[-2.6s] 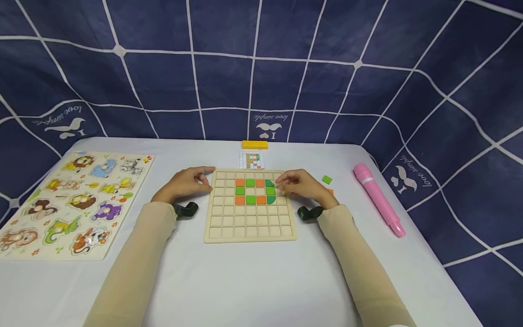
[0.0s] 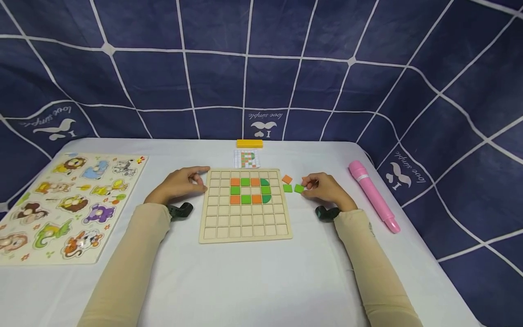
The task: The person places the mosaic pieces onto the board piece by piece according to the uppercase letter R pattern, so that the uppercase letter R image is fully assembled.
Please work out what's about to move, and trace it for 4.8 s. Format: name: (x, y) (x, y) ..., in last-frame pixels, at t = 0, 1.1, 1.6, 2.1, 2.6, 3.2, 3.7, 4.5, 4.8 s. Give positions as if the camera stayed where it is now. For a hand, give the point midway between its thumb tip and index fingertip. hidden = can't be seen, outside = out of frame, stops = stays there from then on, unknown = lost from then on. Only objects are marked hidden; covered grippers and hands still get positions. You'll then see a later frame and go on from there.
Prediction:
green square tile: (299, 189) (282, 184) (262, 193) (247, 201) (237, 209) stops
right hand: (301, 192) (284, 187) (264, 196) (248, 205) (237, 211) (234, 211) (232, 211) (280, 193) (301, 186)

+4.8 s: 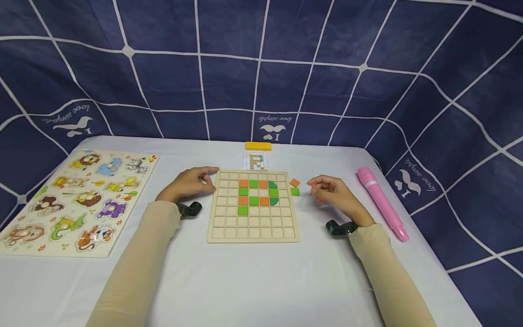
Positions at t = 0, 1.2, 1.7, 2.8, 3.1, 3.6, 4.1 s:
orange square tile: (332, 194) (332, 194) (333, 195) (327, 189) (322, 189) (297, 193) (277, 199)
right hand: (309, 189) (336, 195) (336, 198) (330, 193) (324, 192) (301, 195) (278, 202)

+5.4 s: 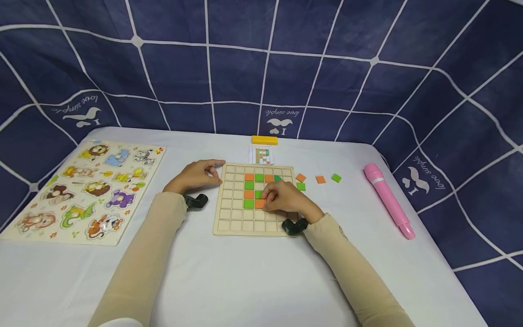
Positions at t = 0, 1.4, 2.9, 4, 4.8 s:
orange square tile: (320, 179) (320, 179) (320, 179) (320, 178) (302, 174)
right hand: (260, 206) (307, 175) (324, 179) (322, 182) (303, 176)

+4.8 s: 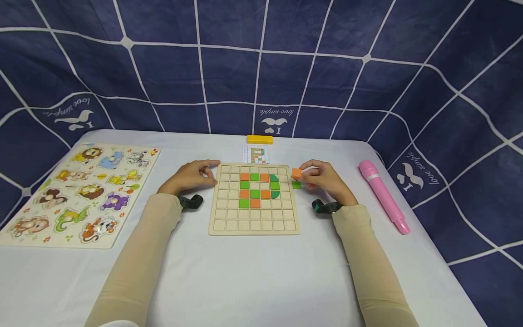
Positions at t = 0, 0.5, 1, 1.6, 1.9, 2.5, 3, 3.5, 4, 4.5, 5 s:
orange square tile: (297, 173) (271, 182) (255, 194) (249, 202) (247, 210) (243, 213) stops
right hand: (298, 175) (273, 184) (256, 196) (250, 205) (248, 212) (244, 217) (244, 215) (269, 191) (299, 176) (304, 178) (299, 186)

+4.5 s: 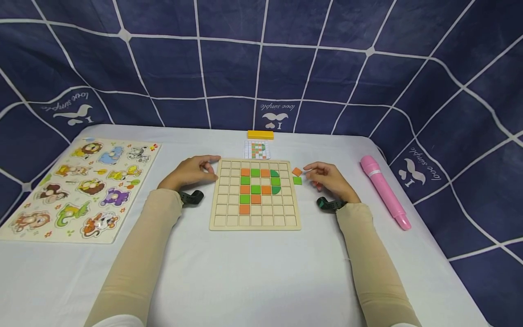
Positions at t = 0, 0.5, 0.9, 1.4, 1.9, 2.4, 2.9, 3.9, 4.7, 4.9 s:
green square tile: (297, 181) (297, 181) (299, 180) (295, 176) (278, 188) (264, 200) (254, 212) (244, 219) stops
right hand: (305, 174) (300, 182) (301, 182) (297, 178) (279, 190) (264, 204) (253, 216) (245, 224) (254, 214) (262, 207)

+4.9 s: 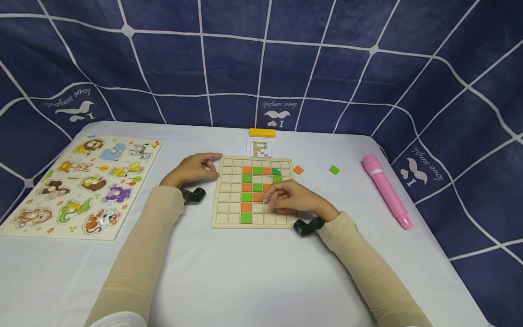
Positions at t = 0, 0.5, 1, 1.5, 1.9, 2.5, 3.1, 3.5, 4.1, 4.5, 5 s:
orange square tile: (298, 170) (298, 170) (298, 170) (298, 170) (299, 170) (301, 173) (299, 185) (291, 198) (283, 213) (281, 218) (281, 218)
right hand: (264, 205) (293, 179) (304, 170) (301, 169) (299, 170) (302, 176) (302, 188) (294, 202) (286, 218) (283, 223) (283, 223)

